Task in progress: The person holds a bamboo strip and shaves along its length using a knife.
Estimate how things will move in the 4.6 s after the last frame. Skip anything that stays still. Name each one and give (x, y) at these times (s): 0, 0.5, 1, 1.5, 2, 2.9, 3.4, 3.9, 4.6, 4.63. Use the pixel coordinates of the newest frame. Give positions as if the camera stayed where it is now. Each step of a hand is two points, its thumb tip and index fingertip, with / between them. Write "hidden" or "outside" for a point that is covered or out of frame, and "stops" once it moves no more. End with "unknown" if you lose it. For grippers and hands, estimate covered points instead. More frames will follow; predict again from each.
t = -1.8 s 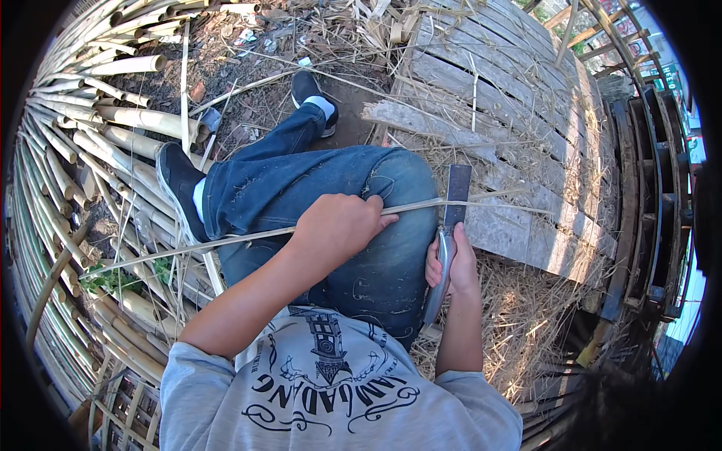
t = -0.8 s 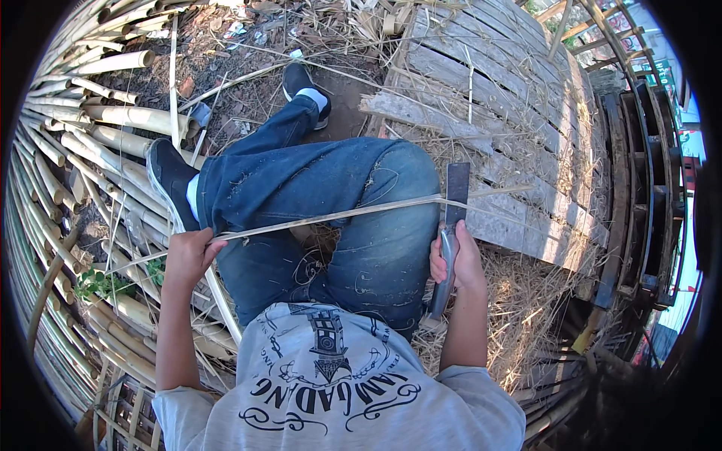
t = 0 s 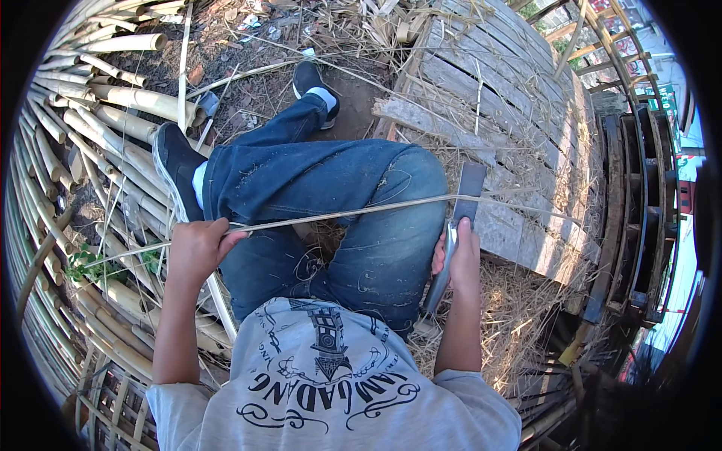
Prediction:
steel cleaver-style knife: (457, 227) (469, 228) (470, 230) (462, 230) (439, 236) (444, 232) (447, 230) (449, 229) (442, 228) (441, 228)
long thin bamboo strip: (336, 214) (339, 214) (338, 215) (341, 216) (338, 215) (331, 230) (358, 237) (382, 225) (403, 212) (405, 213)
left hand: (243, 235)/(216, 239) (259, 236)/(231, 240) (267, 236)/(240, 239) (277, 235)/(249, 238) (302, 228)/(273, 232) (319, 247)/(312, 201) (193, 334)/(162, 287) (212, 310)/(198, 317) (233, 283)/(223, 297) (233, 283)/(223, 297)
right hand: (467, 216)/(442, 237) (482, 217)/(454, 234) (483, 214)/(459, 233) (476, 217)/(453, 234) (449, 225)/(430, 244) unknown

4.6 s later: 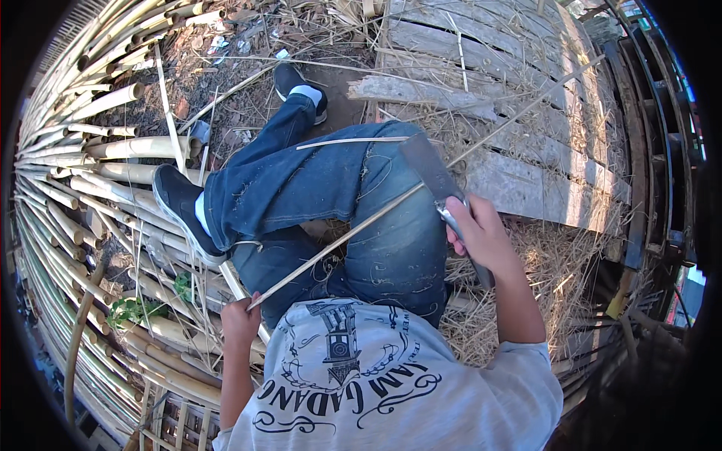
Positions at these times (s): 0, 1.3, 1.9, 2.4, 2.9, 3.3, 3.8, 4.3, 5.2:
steel cleaver-style knife: (448, 202) (458, 191) (465, 187) (477, 179) (450, 195) (462, 179) (464, 172) (449, 205) (454, 193)
long thin bamboo strip: (416, 189) (433, 174) (444, 171) (452, 168) (446, 176) (449, 178) (440, 171) (440, 170) (438, 164)
left hand: (258, 295)/(252, 309) (312, 233)/(301, 254) (343, 211)/(326, 231) (361, 202)/(342, 222) (361, 200)/(344, 222) (361, 219)/(349, 222) (321, 230)/(302, 234) (346, 230)/(327, 240) (354, 233)/(343, 240)
right hand: (449, 199)/(449, 223) (460, 189)/(448, 198) (471, 182)/(453, 192) (469, 180)/(456, 184) (453, 191)/(443, 199) (437, 183)/(439, 168) (443, 164)/(440, 167) (450, 194)/(440, 212) (450, 192)/(449, 204)

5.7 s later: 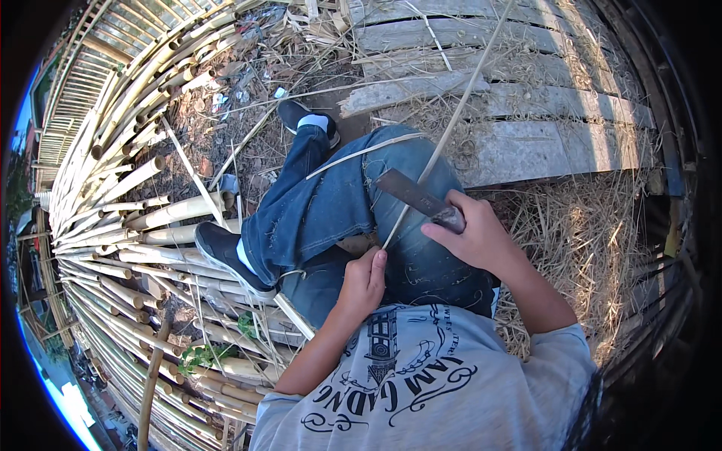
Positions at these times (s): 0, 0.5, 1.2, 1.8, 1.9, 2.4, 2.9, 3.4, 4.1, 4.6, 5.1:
steel cleaver-style knife: (444, 213) (365, 210) (459, 230) (459, 175) (467, 165) (444, 157) (465, 114) (533, 69) (459, 108) (503, 80) (448, 122)
long thin bamboo strip: (438, 151) (299, 149) (335, 275) (439, 142) (444, 135) (427, 128) (415, 134) (427, 136) (421, 138) (421, 132) (415, 150)
left hand: (383, 251)/(382, 263) (416, 303)/(410, 266) (321, 296)/(304, 295) (403, 207)/(393, 209) (409, 201)/(398, 204) (414, 188)/(406, 199) (405, 188)/(402, 202) (402, 210)/(402, 232) (409, 183)/(412, 216) (396, 196)/(398, 229) (396, 179)/(392, 216)
right hand: (428, 230)/(445, 216) (368, 240)/(372, 223) (463, 226)/(465, 222) (468, 171)/(465, 159) (476, 155)/(476, 147) (446, 165)/(449, 148) (466, 116)/(470, 101) (532, 79)/(536, 73) (455, 108)/(461, 91) (503, 88)/(506, 77) (445, 112)/(451, 99)

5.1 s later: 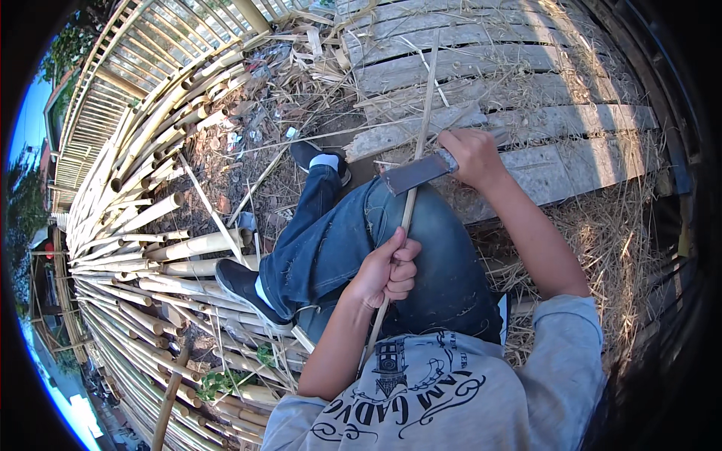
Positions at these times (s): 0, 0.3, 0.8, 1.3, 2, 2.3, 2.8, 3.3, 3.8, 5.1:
steel cleaver-style knife: (444, 161) (516, 101) (496, 97) (438, 206) (453, 191) (448, 186) (565, 125) (521, 92) (451, 167) (443, 199)
long thin bamboo strip: (412, 194) (428, 190) (434, 183) (414, 191) (412, 192) (415, 191) (425, 194) (433, 205) (422, 198) (415, 212)
left hand: (395, 224)/(392, 258) (399, 250)/(396, 282) (412, 247)/(411, 279) (399, 244)/(404, 266) (404, 245)/(401, 259) (406, 240)/(400, 251) (407, 252)/(400, 262) (406, 266)/(401, 275) (409, 254)/(407, 282) (401, 263)/(399, 294)
right hand: (441, 151)/(445, 137) (513, 113)/(518, 102) (497, 108)/(500, 98) (446, 206)/(444, 192) (450, 186)/(456, 177) (449, 185)/(449, 172) (562, 135)/(565, 124) (521, 106)/(525, 96) (454, 162)/(455, 151) (444, 197)/(450, 184)

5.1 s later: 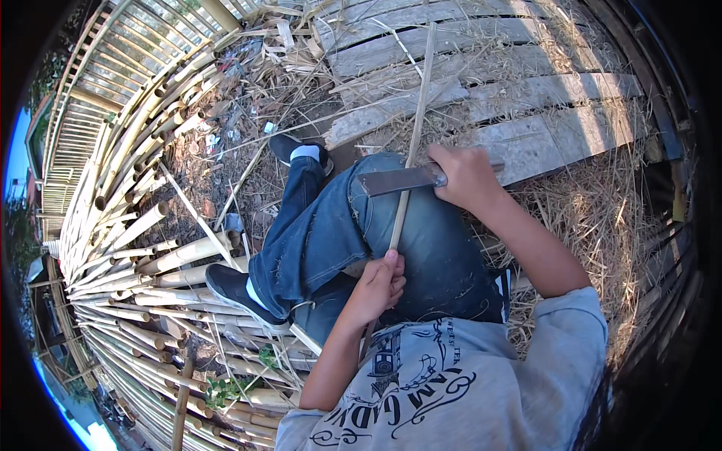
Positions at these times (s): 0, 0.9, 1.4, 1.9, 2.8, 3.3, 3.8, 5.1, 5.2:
steel cleaver-style knife: (432, 176) (444, 159) (577, 63) (434, 173) (452, 130) (490, 68) (505, 78) (558, 70) (556, 76)
long thin bamboo strip: (405, 192) (407, 193) (374, 194) (400, 176) (423, 189) (435, 175) (420, 191) (419, 215) (413, 209)
left hand: (395, 246)/(396, 279) (398, 239)/(402, 268) (367, 277)/(373, 305) (376, 243)/(379, 278) (393, 264)/(394, 294) (394, 272)/(394, 301) (395, 258)/(400, 284) (380, 306)/(381, 317) (378, 304)/(379, 314)
right hand: (433, 173)/(439, 159) (448, 160)/(451, 147) (571, 68)/(574, 62) (434, 169)/(440, 162) (450, 129)/(459, 122) (486, 80)/(498, 83) (498, 81)/(505, 78) (540, 72)/(549, 82) (541, 81)/(549, 90)

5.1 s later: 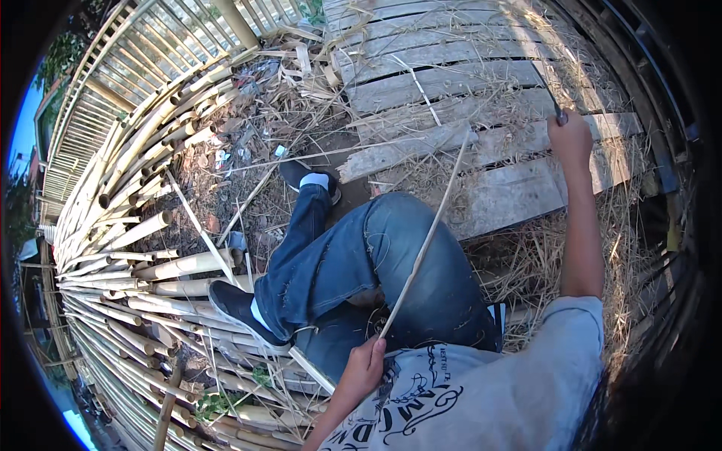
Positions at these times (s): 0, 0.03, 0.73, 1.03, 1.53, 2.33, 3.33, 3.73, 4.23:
steel cleaver-style knife: (560, 114) (557, 120) (515, 131) (554, 169) (583, 110) (500, 155) (487, 170) (487, 172) (500, 123)
long thin bamboo strip: (422, 251) (417, 245) (416, 239) (419, 231) (410, 248) (396, 240) (409, 252) (408, 254) (379, 248)
left hand: (382, 335)/(382, 345) (380, 333)/(381, 343) (388, 322)/(385, 329) (383, 314)/(380, 324) (375, 334)/(373, 341) (362, 334)/(361, 348) (365, 347)/(361, 356) (364, 348)/(361, 356) (358, 341)/(355, 353)
right hand: (542, 116)/(550, 125) (542, 125)/(550, 134) (520, 140)/(529, 139) (544, 170)/(553, 170) (574, 121)/(580, 129) (501, 142)/(494, 162) (486, 163)/(478, 176) (486, 170)/(476, 183) (494, 124)/(505, 124)

